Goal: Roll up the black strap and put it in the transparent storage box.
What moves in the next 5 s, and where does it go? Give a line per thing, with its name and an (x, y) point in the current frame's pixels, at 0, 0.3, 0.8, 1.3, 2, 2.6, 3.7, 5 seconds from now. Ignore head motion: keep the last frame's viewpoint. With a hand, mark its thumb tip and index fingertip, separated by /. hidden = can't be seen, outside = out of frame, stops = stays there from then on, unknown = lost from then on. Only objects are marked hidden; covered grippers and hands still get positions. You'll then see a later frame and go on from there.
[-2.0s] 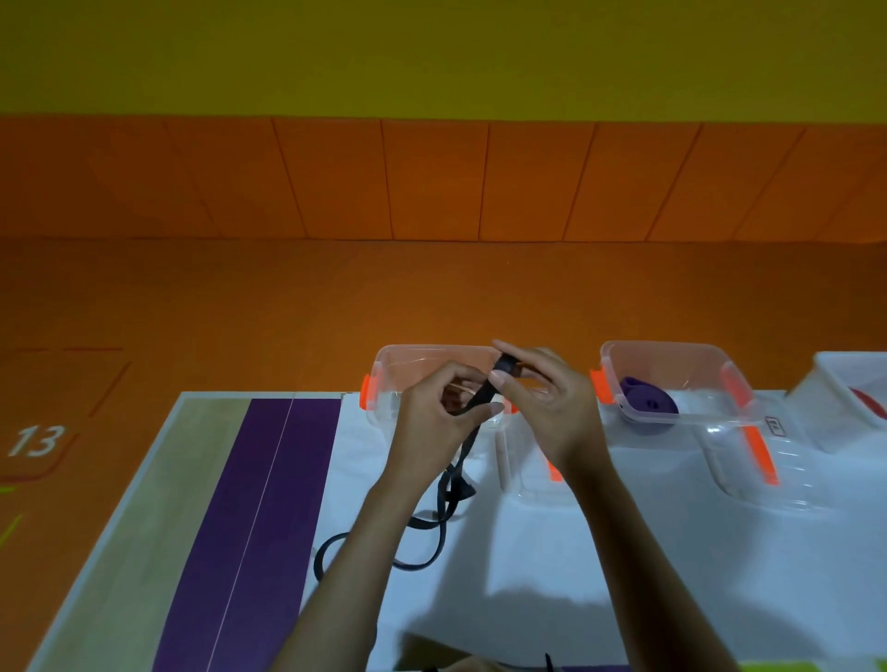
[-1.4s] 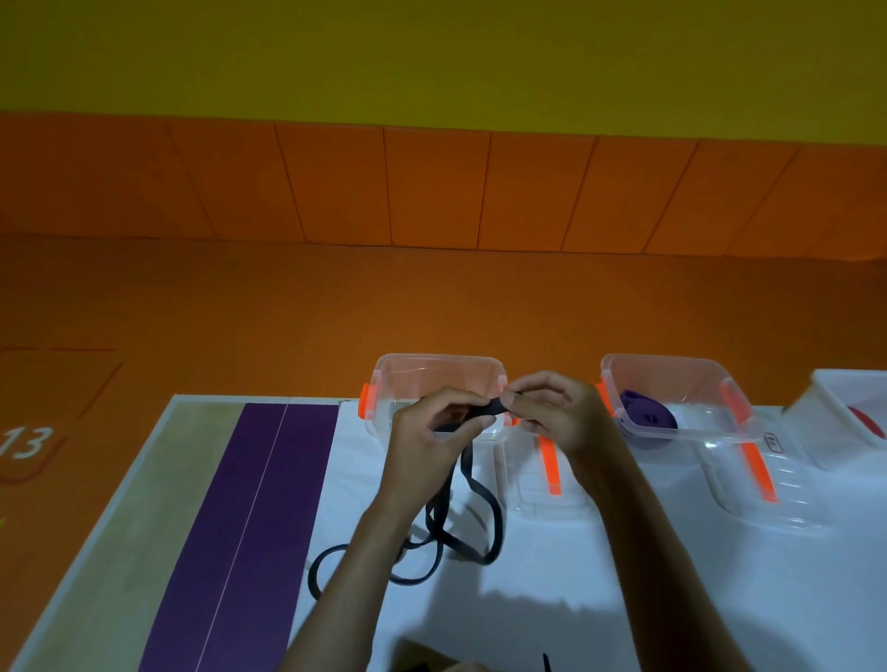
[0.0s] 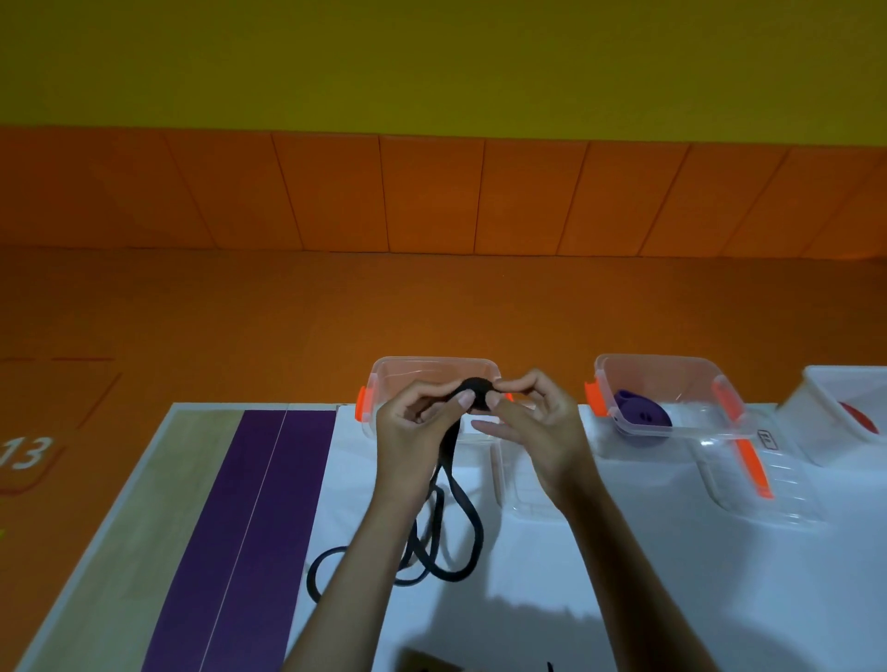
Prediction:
left hand: (468, 395)/(461, 385) (470, 391)/(470, 371) (463, 393)/(467, 373) (455, 384)/(448, 374) (460, 397)/(454, 384) (458, 385)/(453, 369) (459, 388)/(456, 365) (453, 377)/(449, 363)
right hand: (487, 397)/(497, 400) (488, 392)/(501, 378) (485, 389)/(494, 383) (467, 385)/(488, 387) (481, 372)/(487, 355) (480, 369)/(486, 363) (489, 365)/(502, 347) (467, 365)/(493, 363)

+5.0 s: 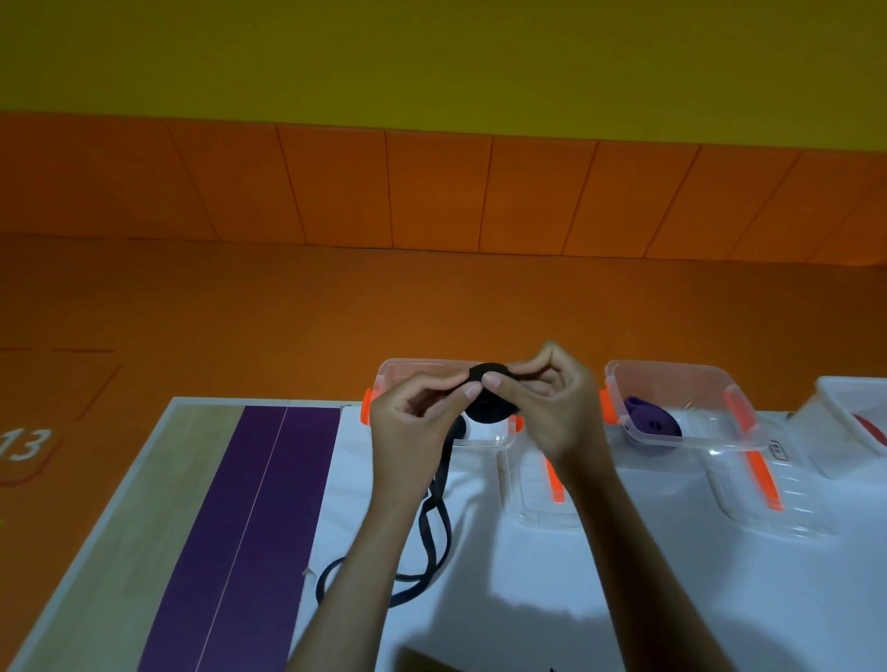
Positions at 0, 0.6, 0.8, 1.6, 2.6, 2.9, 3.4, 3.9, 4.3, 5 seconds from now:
black strap: (491, 395) (500, 389) (487, 390) (486, 408) (423, 398) (415, 405) (467, 449) (439, 453) (479, 457) (504, 443)
left hand: (471, 388)/(466, 373) (479, 396)/(475, 365) (471, 381)/(461, 372) (492, 398)/(479, 368) (438, 380)/(429, 354) (414, 416)/(398, 386) (490, 464)/(486, 442) (445, 468)/(440, 452) (511, 471)/(495, 450) (511, 451)/(508, 434)
right hand: (486, 377)/(514, 375) (509, 363)/(525, 357) (494, 381)/(515, 375) (494, 388)/(523, 387) (486, 471)/(491, 455) (523, 444)/(508, 437) (483, 446)/(477, 418) (527, 468)/(518, 461) (505, 438)/(504, 438) (513, 414)/(516, 423)

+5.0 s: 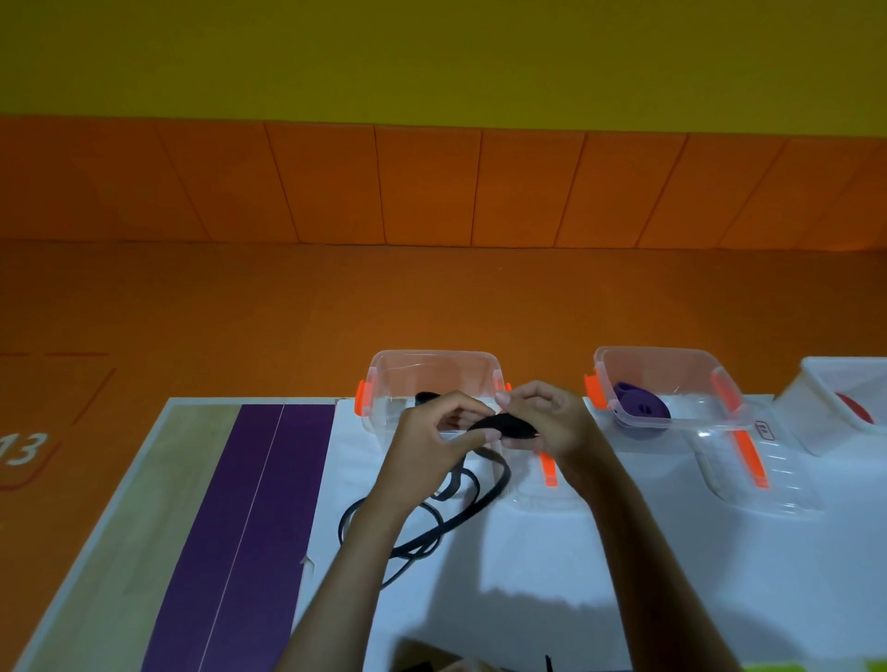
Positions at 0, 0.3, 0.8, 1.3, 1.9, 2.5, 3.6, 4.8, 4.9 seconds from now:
black strap: (491, 424) (478, 415) (470, 388) (465, 383) (465, 367) (462, 362) (470, 359) (477, 370) (472, 371)
left hand: (497, 431)/(494, 415) (475, 420)/(477, 406) (472, 392)/(461, 382) (460, 389)/(459, 367) (462, 374)/(454, 358) (449, 366)/(449, 350) (454, 363)/(454, 346) (464, 376)/(459, 352) (461, 372)/(457, 353)
right hand: (499, 395)/(502, 405) (508, 402)/(501, 399) (487, 399)/(478, 393) (478, 389)/(470, 376) (479, 364)/(479, 350) (469, 367)/(471, 349) (482, 362)/(487, 345) (487, 363)/(498, 347) (482, 370)/(498, 365)

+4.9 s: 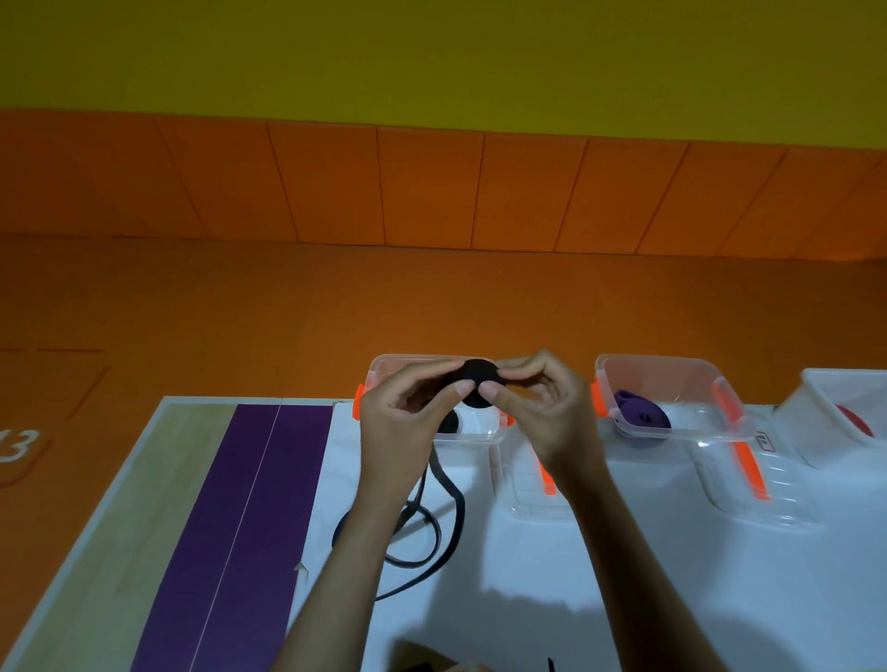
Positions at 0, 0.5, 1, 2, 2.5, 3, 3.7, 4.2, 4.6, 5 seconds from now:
black strap: (477, 381) (476, 394) (458, 391) (482, 383) (501, 391) (507, 397) (487, 403) (469, 401) (471, 409) (475, 414)
left hand: (465, 382)/(461, 363) (460, 391)/(457, 368) (446, 390)/(440, 365) (462, 381)/(461, 363) (489, 399)/(477, 374) (489, 395)/(477, 371) (474, 400)/(464, 373) (454, 386)/(444, 373) (460, 401)/(450, 380) (446, 427)/(445, 417)
right hand: (487, 381)/(503, 375) (477, 378)/(496, 372) (469, 380)/(473, 363) (493, 371)/(509, 350) (507, 386)/(524, 375) (519, 379)/(543, 357) (489, 390)/(519, 383) (472, 388)/(501, 376) (467, 386)/(479, 376) (469, 394)/(477, 386)

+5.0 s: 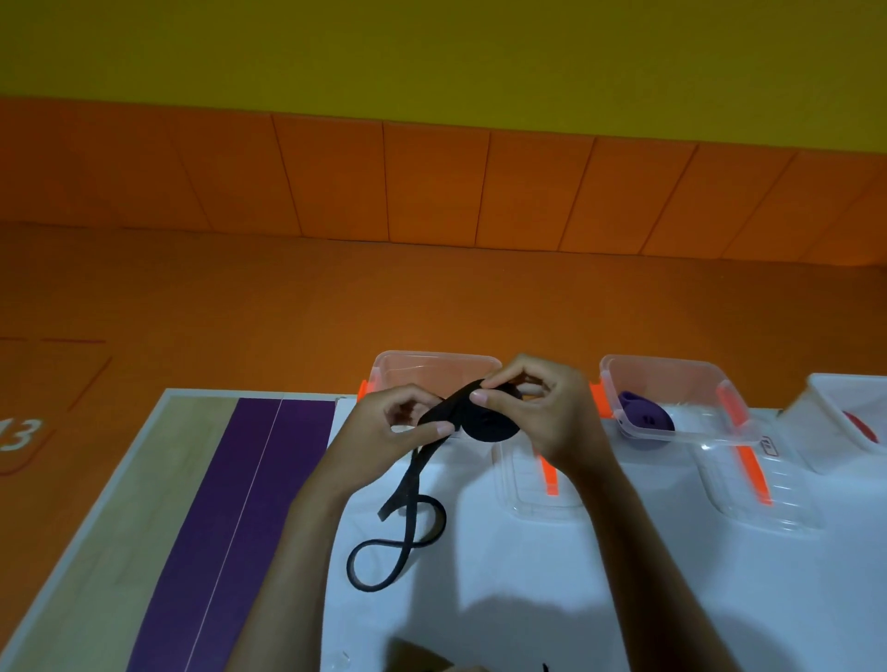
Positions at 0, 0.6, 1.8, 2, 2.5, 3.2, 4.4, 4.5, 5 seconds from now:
black strap: (482, 413) (491, 396) (491, 402) (491, 387) (474, 403) (488, 403) (488, 405) (487, 409) (495, 422)
left hand: (452, 425)/(451, 415) (462, 399)/(459, 377) (474, 391)/(461, 372) (471, 395)/(464, 361) (458, 397)/(447, 383) (462, 404)/(455, 381) (459, 395)/(453, 372) (460, 393)/(452, 379) (466, 410)/(457, 387)
right hand: (477, 392)/(485, 385) (489, 371)/(503, 364) (492, 384)/(523, 377) (495, 366)/(518, 349) (481, 388)/(494, 369) (486, 381)/(497, 361) (483, 377)/(502, 358) (485, 383)/(507, 369) (491, 391)/(527, 380)

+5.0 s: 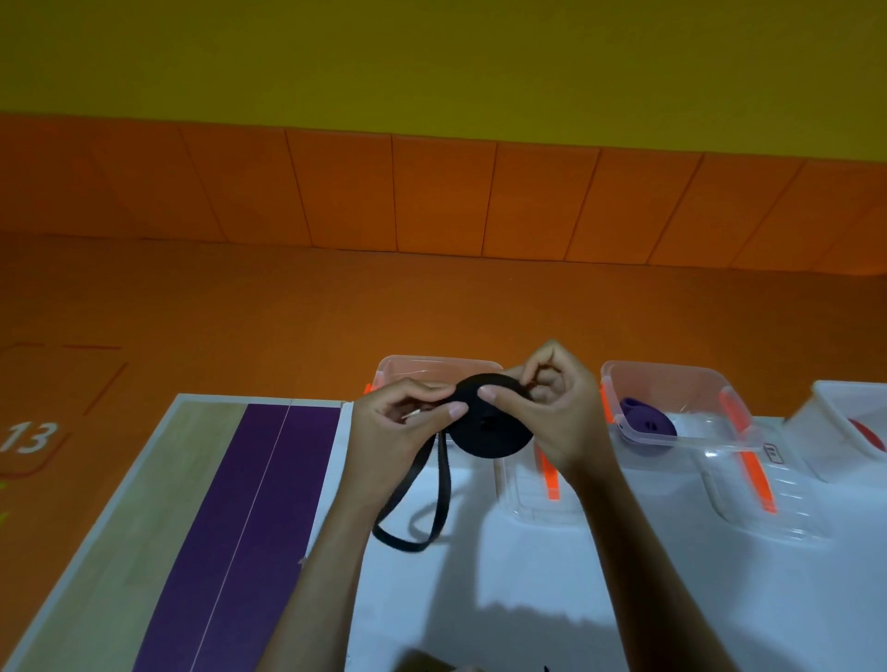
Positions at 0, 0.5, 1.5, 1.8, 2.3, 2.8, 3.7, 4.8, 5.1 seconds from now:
black strap: (488, 417) (483, 410) (475, 424) (480, 424) (468, 423) (468, 424) (501, 417) (512, 414) (503, 431)
left hand: (461, 406)/(453, 383) (449, 397)/(448, 368) (449, 402)/(443, 383) (459, 404)/(446, 383) (442, 397)/(432, 383) (430, 421)/(430, 388) (392, 445)/(389, 439) (395, 457)/(396, 435) (439, 430)/(436, 387)
right hand: (484, 387)/(519, 377) (486, 387)/(525, 384) (466, 397)/(504, 385) (473, 398)/(500, 380) (465, 390)/(474, 377) (467, 392)/(483, 369) (494, 379)/(513, 376) (506, 378)/(527, 374) (493, 402)/(507, 393)

